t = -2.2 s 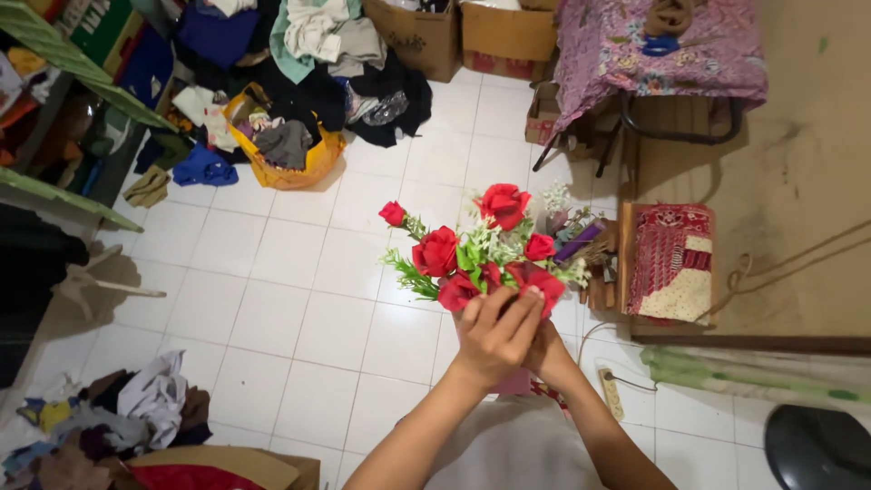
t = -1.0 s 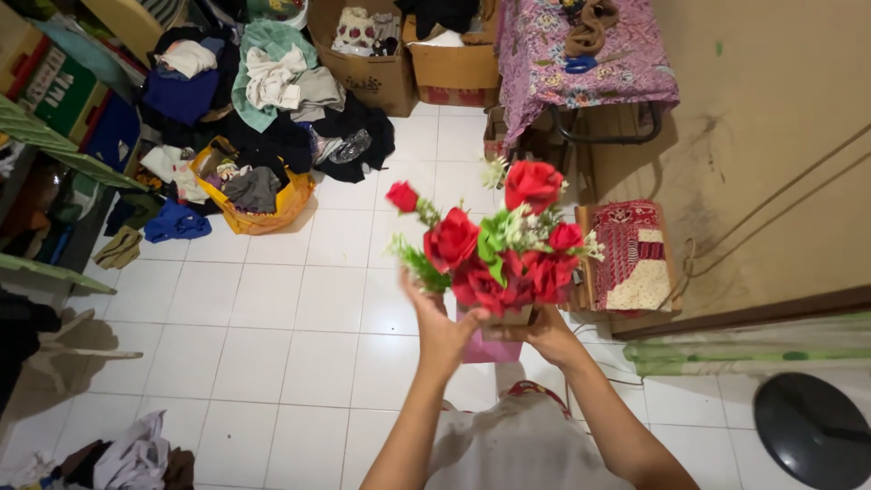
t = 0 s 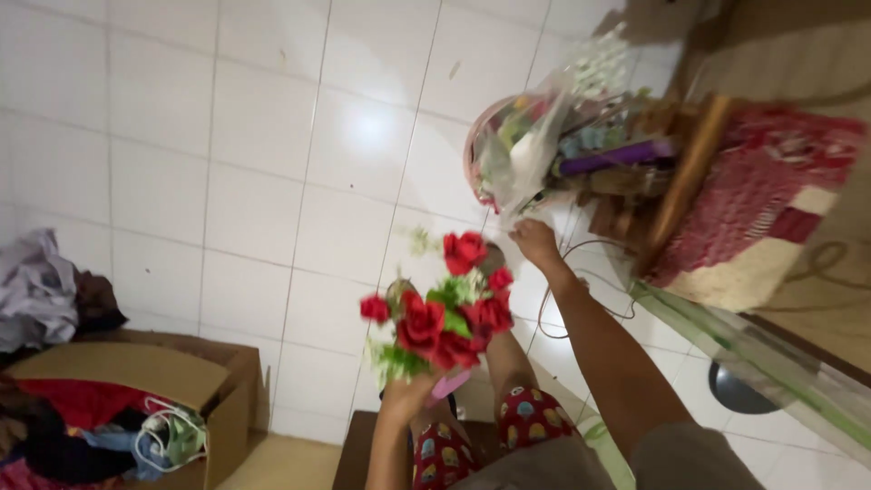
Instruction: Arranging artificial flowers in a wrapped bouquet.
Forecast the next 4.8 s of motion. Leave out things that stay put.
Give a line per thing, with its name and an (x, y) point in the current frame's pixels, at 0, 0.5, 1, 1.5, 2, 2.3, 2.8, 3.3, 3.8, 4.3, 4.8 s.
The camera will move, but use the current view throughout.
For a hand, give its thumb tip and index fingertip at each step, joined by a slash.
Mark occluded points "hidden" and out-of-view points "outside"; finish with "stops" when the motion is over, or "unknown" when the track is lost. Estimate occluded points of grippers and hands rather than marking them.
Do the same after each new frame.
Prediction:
red rose bouquet in pink and brown box: (442, 320) (450, 283) (449, 270) (443, 263) (437, 265) (437, 269) (450, 259) (417, 256) (426, 269) (427, 270) (429, 277)
single red artificial rose: (487, 201) (487, 201) (487, 201) (487, 201) (487, 201) (487, 201) (487, 201) (487, 201) (507, 211) (513, 226) (513, 233)
left hand: (444, 376)/(432, 363) (463, 325)/(452, 303) (464, 303)/(455, 301) (470, 319)/(464, 326) (472, 323)/(466, 313) (473, 323)/(464, 310) (473, 320)/(459, 310) (445, 293)/(435, 308) (450, 306)/(443, 313) (442, 311)/(441, 307) (445, 318)/(445, 315)
right hand: (510, 234)/(514, 231) (490, 222)/(494, 223) (504, 219)/(506, 218) (417, 267)/(434, 240) (415, 275)/(431, 260) (420, 283)/(430, 270) (431, 276)/(448, 279) (520, 248)/(531, 238) (491, 213)/(505, 203) (496, 204)/(511, 194) (514, 229)/(525, 226)

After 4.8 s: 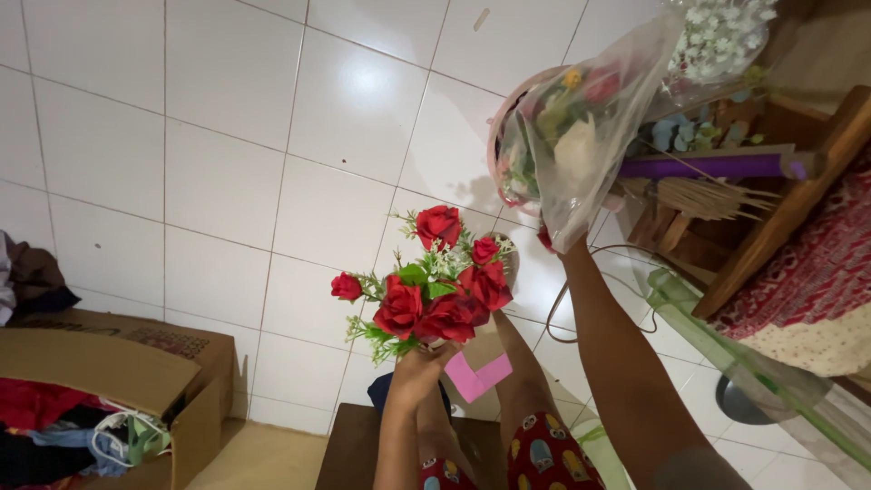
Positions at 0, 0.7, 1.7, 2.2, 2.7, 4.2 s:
red rose bouquet in pink and brown box: (438, 293) (440, 297) (396, 358) (197, 186) hidden hidden
single red artificial rose: (544, 237) (537, 234) (590, 354) (596, 346) outside hidden
left hand: (457, 350)/(455, 342) (459, 354)/(461, 349) (416, 439)/(417, 431) (247, 426)/(195, 363) unknown
right hand: (548, 235)/(561, 230) (539, 214)/(543, 219) (587, 342)/(604, 328) (615, 331)/(628, 327) unknown

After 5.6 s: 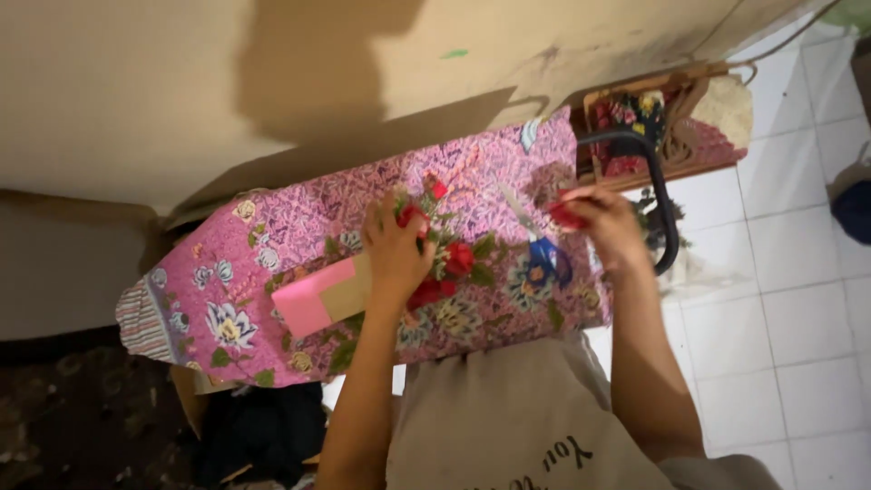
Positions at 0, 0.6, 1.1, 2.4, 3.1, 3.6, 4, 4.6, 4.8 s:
red rose bouquet in pink and brown box: (401, 265) (399, 268) (402, 261) (373, 323) (396, 318) (387, 302) (396, 305) (396, 308) (396, 319)
single red artificial rose: (569, 212) (484, 267) (480, 271) (455, 300) (427, 313) (382, 365) (390, 367) (386, 315) (400, 343)
left hand: (430, 245)/(420, 228) (423, 248)/(423, 237) (418, 236)/(415, 214) (352, 305)/(347, 307) (387, 298)/(382, 296) (387, 307)/(381, 296) (392, 295)/(386, 296) (398, 303)/(394, 312) (393, 312)/(392, 312)
right hand: (567, 203)/(565, 192) (480, 274)/(491, 253) (466, 273)/(479, 256) (440, 305)/(446, 278) (409, 317)/(418, 286) (372, 370)/(361, 351) (390, 364)/(363, 356) (354, 309)/(367, 306) (365, 339)/(356, 310)

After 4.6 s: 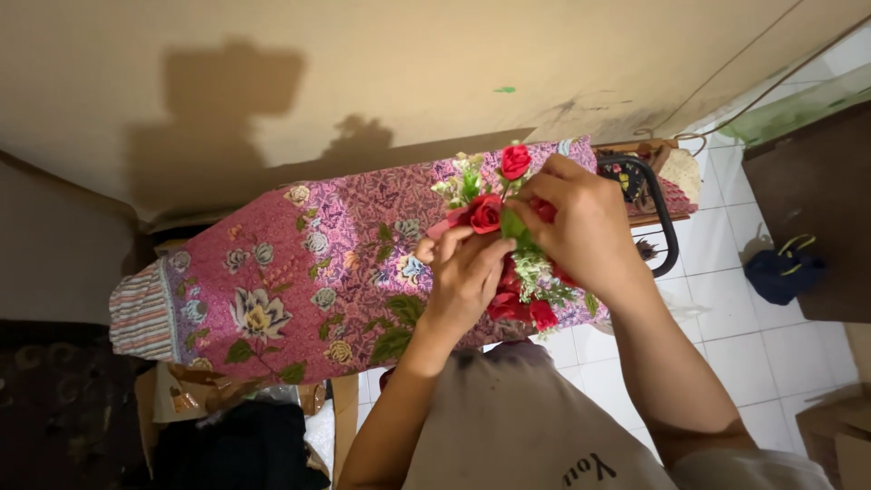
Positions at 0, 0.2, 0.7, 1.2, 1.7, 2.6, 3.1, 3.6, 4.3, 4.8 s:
red rose bouquet in pink and brown box: (506, 245) (513, 249) (520, 248) (522, 248) (524, 249) (530, 248) (531, 245) (534, 239) (524, 229) (513, 235)
single red artificial rose: (544, 212) (589, 207) (560, 230) (564, 227) (569, 227) (578, 225) (579, 223) (569, 222) (546, 232) (518, 238)
left hand: (501, 247)/(512, 242) (505, 247)/(516, 237) (519, 246)/(527, 233) (523, 249)/(531, 234) (522, 245)/(540, 233) (522, 248)/(546, 233) (520, 244)/(545, 232) (533, 232)/(544, 227) (515, 230)/(532, 234) (523, 255)/(516, 224)
right hand: (511, 211)/(525, 207) (549, 213)/(543, 188) (548, 248)/(545, 219) (558, 245)/(567, 210) (563, 235)/(578, 213) (569, 243)/(590, 220) (577, 243)/(599, 222) (587, 242)/(586, 221) (560, 248)/(556, 237) (539, 240)/(536, 206)

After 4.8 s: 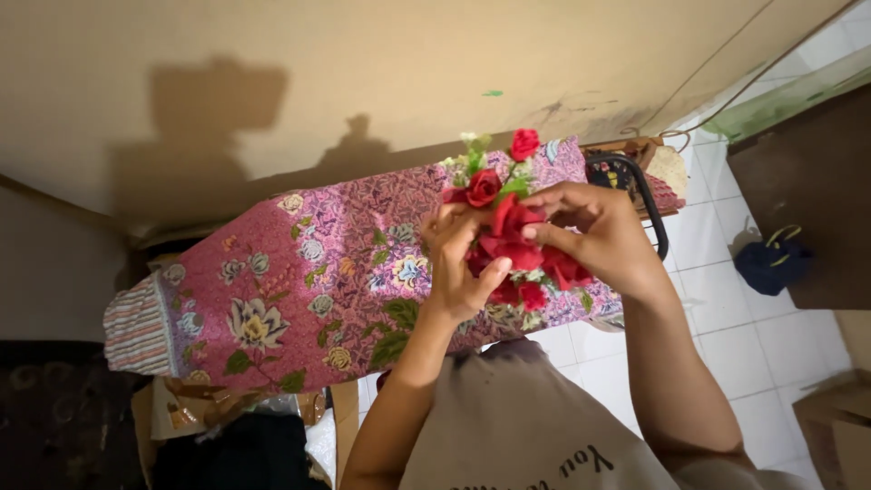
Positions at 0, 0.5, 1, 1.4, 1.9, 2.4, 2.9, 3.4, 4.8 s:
red rose bouquet in pink and brown box: (506, 231) (482, 243) (450, 250) (459, 214) (477, 205) (491, 211) (469, 198) (464, 191) (465, 191)
single red artificial rose: (512, 234) (491, 236) (448, 221) (452, 187) (463, 160) (481, 177) (449, 149) (432, 146) (443, 161)
left hand: (517, 250)/(509, 220) (452, 218)/(480, 225) (471, 235)/(451, 219) (478, 190)/(456, 190) (426, 176)/(434, 163) (449, 214)/(483, 175) (463, 187)/(463, 125) (436, 132)/(439, 135) (428, 171)/(449, 156)
right hand: (532, 235)/(528, 202) (528, 216)/(512, 216) (437, 288)/(449, 234) (426, 268)/(448, 228) (475, 247)/(474, 217) (488, 250)/(488, 227) (468, 238)/(470, 207) (469, 236)/(472, 201) (466, 241)/(466, 205)

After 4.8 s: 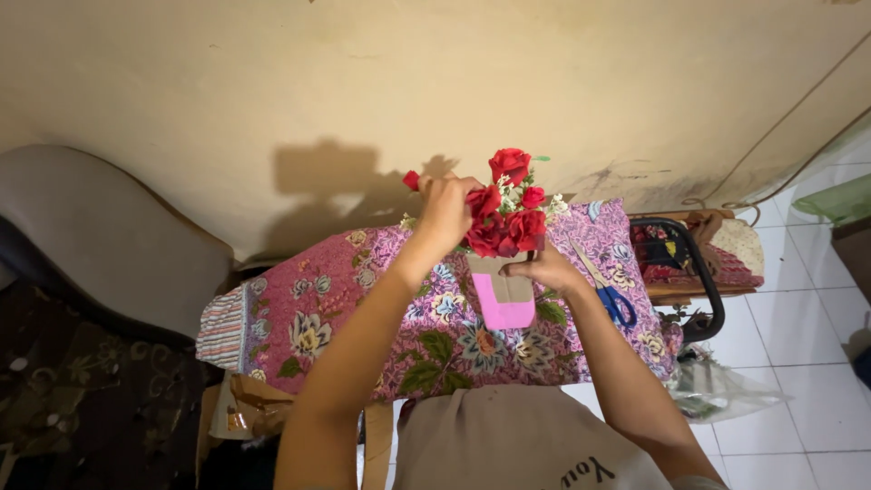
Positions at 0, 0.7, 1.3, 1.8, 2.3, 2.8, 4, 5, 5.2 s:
red rose bouquet in pink and brown box: (501, 229) (506, 230) (510, 236) (510, 234) (508, 229) (497, 215) (479, 220) (477, 229) (486, 217)
single red artificial rose: (483, 201) (490, 200) (494, 209) (491, 208) (494, 196) (491, 161) (459, 179) (451, 199) (462, 193)
left hand: (468, 207)/(486, 196) (472, 184)/(489, 164) (505, 234)/(487, 194) (506, 248)/(485, 195) (502, 238)/(473, 146) (411, 192)/(424, 175) (436, 202)/(438, 184) (405, 195)/(427, 175) (351, 175)/(377, 155)
right hand: (500, 275)/(504, 245) (515, 284)/(519, 261) (512, 285)/(514, 258) (512, 284)/(513, 256) (514, 277)/(516, 244) (520, 266)/(513, 229) (504, 277)/(495, 232) (500, 282)/(496, 257) (501, 264)/(502, 244)

